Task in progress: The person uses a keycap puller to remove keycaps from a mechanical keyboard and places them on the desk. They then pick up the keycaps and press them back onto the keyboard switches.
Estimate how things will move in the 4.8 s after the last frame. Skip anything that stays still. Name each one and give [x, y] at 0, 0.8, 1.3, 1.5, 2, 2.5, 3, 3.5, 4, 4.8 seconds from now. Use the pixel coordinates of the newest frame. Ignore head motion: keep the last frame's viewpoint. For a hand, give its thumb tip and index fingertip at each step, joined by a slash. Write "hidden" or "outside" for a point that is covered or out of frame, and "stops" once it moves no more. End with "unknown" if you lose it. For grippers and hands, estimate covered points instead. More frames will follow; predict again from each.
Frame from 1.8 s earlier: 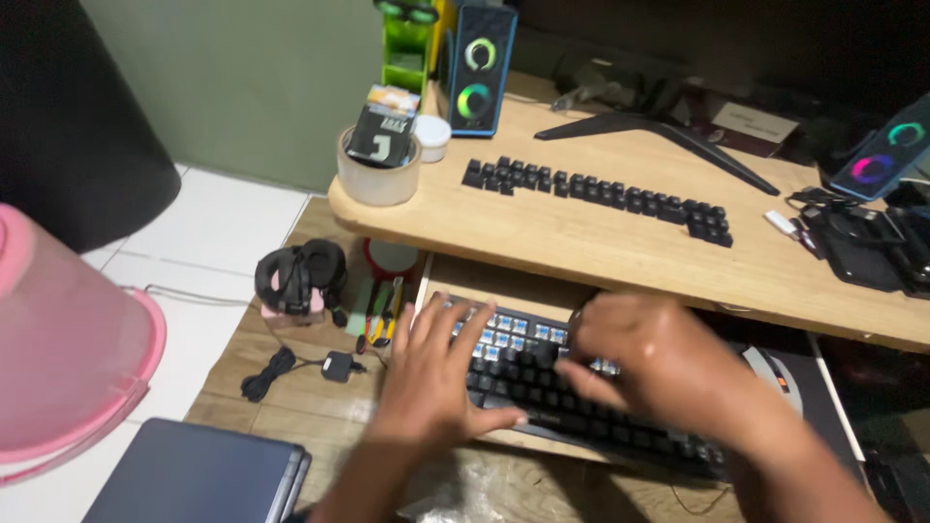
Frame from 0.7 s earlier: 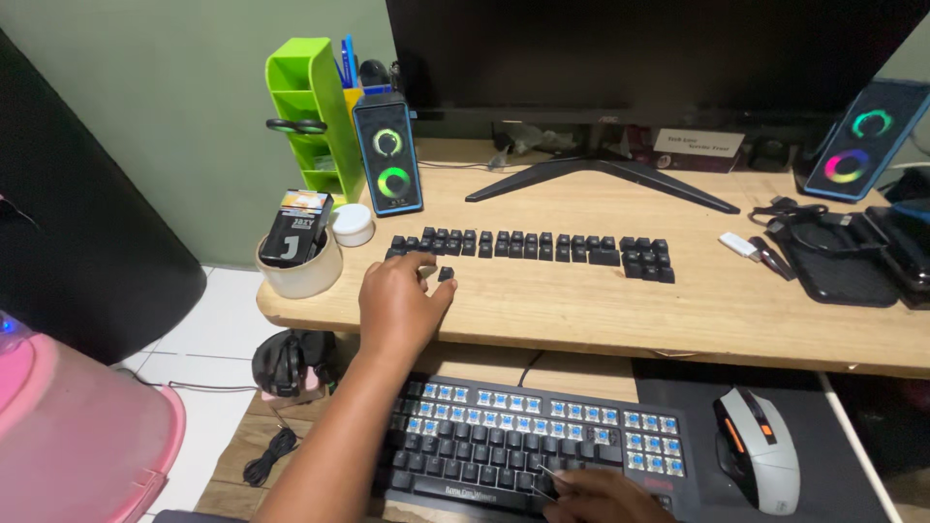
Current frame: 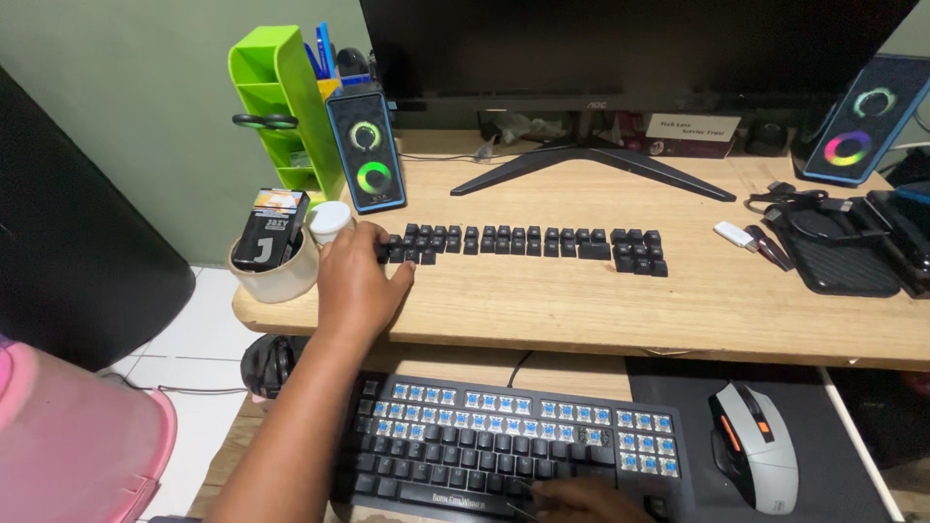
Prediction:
metal keycap puller: [523, 506] [513, 503] [515, 498] [515, 498] [524, 481] hidden hidden hidden [461, 472] [579, 450]
black keycap: hidden hidden hidden hidden hidden hidden hidden hidden [443, 471] [436, 282]
left hand: [407, 266]/[385, 241] [441, 284]/[429, 254] [439, 285]/[422, 257] [438, 286]/[412, 251] [397, 283]/[376, 249] outside/[421, 390] [404, 522]/[413, 388] outside/[420, 382] [459, 503]/[432, 422] [451, 297]/[435, 284]
right hand: [550, 519]/[537, 488] outside/[532, 500] [520, 520]/[528, 502] [519, 521]/[530, 504] [523, 504]/[538, 496] [471, 452]/[485, 438] [432, 458]/[441, 442] [434, 451]/[438, 437] [457, 493]/[479, 477] [583, 473]/[590, 446]

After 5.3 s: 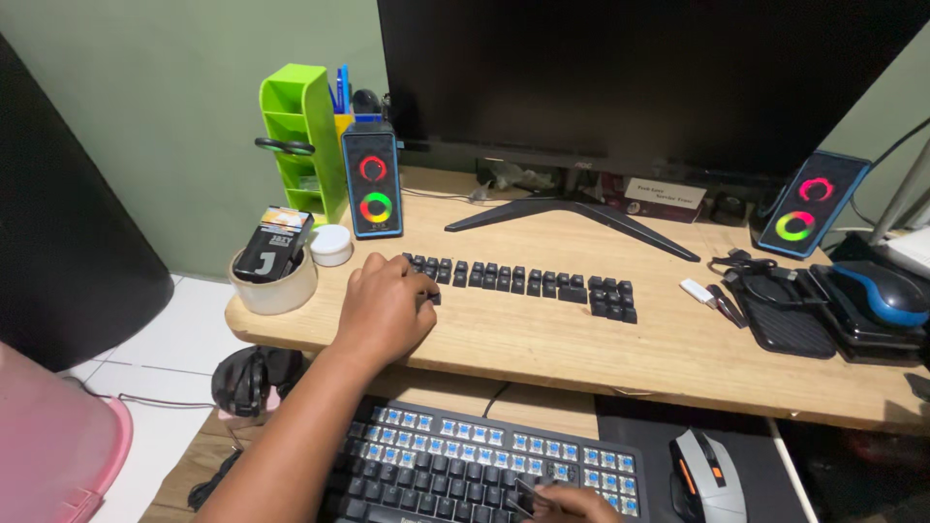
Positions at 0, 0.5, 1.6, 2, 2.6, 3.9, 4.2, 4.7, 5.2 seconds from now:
metal keycap puller: [529, 498] [518, 506] hidden hidden [438, 427] [545, 479] [539, 484] [517, 495] [497, 475]
black keycap: hidden hidden hidden hidden [431, 438] [455, 291] stops
left hand: [426, 306]/[429, 292] [416, 300]/[420, 271] outside/[423, 410] outside/[418, 407] outside/[419, 398] [464, 302]/[449, 282] [452, 301]/[452, 288] [420, 349]/[414, 314] outside/[438, 417]
right hand: [540, 517]/[543, 489] [535, 521]/[537, 506] [436, 477]/[445, 465] [446, 464]/[449, 453] [453, 468]/[457, 450] [536, 498]/[552, 505] [529, 501]/[548, 506] [519, 515]/[539, 514] [451, 493]/[466, 480]

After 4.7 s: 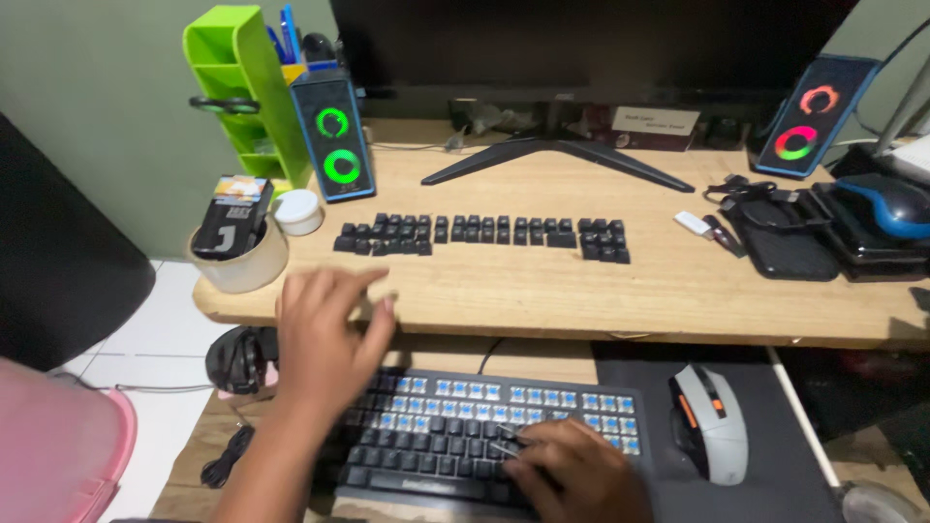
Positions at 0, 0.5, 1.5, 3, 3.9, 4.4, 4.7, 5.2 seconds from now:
metal keycap puller: [509, 443] [486, 427] [430, 388] [557, 418] [520, 431] hidden hidden hidden
black keycap: hidden hidden [419, 393] [437, 249] stops
left hand: [395, 312]/[386, 277] [404, 515]/[424, 377] [411, 507]/[413, 361] [436, 263]/[435, 241] [431, 467]/[431, 356] outside/[434, 380] [415, 520]/[429, 379] [422, 520]/[431, 377]
right hand: [511, 462]/[531, 458] [442, 448]/[457, 435] [449, 425]/[456, 409] [552, 439]/[567, 442] [518, 451]/[530, 441] [465, 447]/[473, 432] [471, 439]/[474, 430] [482, 439]/[482, 428]

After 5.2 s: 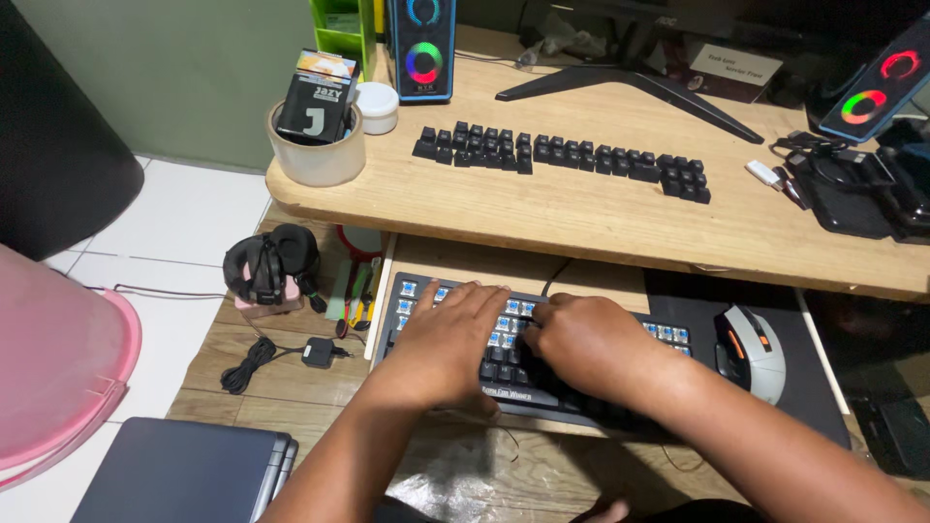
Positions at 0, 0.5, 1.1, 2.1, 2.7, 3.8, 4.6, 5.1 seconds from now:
metal keycap puller: hidden hidden [609, 368] [639, 360] [632, 358] [649, 222] [493, 167] [490, 166]
black keycap: hidden hidden [586, 368] [536, 169] stops
left hand: [491, 417]/[501, 289] [490, 414]/[501, 287] [567, 420]/[557, 355] [561, 180]/[544, 161] [547, 177]/[543, 166] [453, 155]/[451, 122] [455, 159]/[473, 151] [450, 157]/[468, 145]
right hand: [550, 349]/[546, 340] [546, 350]/[550, 344] [613, 388]/[630, 384] [640, 379]/[653, 377] [631, 376]/[650, 375] [659, 242]/[644, 259] [502, 169]/[513, 172] [502, 169]/[511, 173]

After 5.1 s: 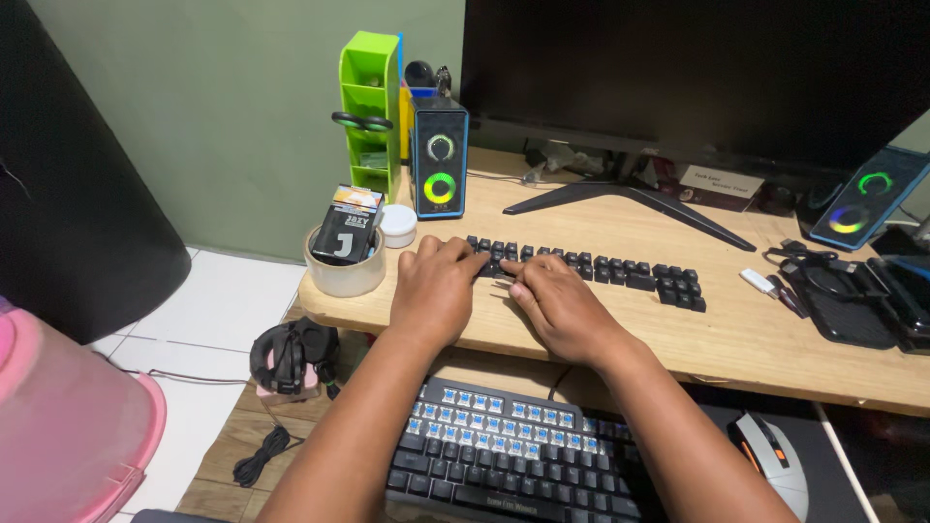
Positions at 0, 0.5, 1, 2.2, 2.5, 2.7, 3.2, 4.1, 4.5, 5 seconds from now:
metal keycap puller: [503, 285] [550, 251] [554, 259] [563, 251] [561, 249] [565, 250] [534, 267] [574, 434] hidden hidden
left hand: [467, 275]/[485, 263] [470, 279]/[482, 259] [499, 295]/[474, 265] [454, 267]/[443, 256] [462, 278]/[444, 278] [467, 277]/[448, 281] [489, 281]/[468, 279] [518, 510]/[519, 391] outside/[527, 395] outside/[525, 399]
right hand: [514, 289]/[522, 291] [556, 260]/[548, 261] [561, 257]/[562, 269] [569, 253]/[568, 269] [570, 254]/[570, 270] [569, 255]/[565, 273] [545, 268]/[540, 285] [576, 441]/[587, 430] [563, 478]/[566, 462] [562, 462]/[570, 454]

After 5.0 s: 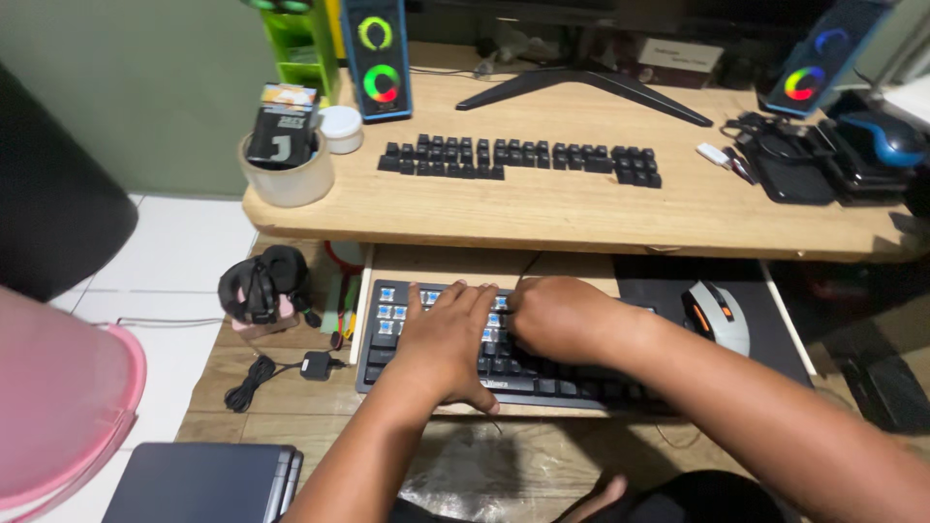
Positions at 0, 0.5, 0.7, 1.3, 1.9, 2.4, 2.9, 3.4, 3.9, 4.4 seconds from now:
metal keycap puller: hidden hidden [557, 275] [580, 336] [623, 308] [611, 314] [606, 320] [596, 318] [582, 347] [562, 326]
black keycap: hidden hidden [546, 281] [573, 338] [519, 179] [522, 175] [517, 160] [524, 163] stops
left hand: [487, 416]/[487, 285] [487, 419]/[484, 286] [496, 411]/[496, 279] [566, 353]/[567, 337] [531, 188]/[516, 177] [514, 185]/[512, 175] [509, 171]/[507, 154] [539, 299]/[504, 247] [563, 225]/[515, 173] [536, 391]/[531, 277]
right hand: [525, 336]/[532, 329] [528, 324]/[533, 313] [570, 300]/[580, 284] [583, 349]/[592, 343] [626, 323]/[632, 325] [618, 329]/[624, 331] [610, 332]/[620, 335] [601, 336]/[609, 328] [591, 360]/[602, 354] [568, 334]/[577, 325]

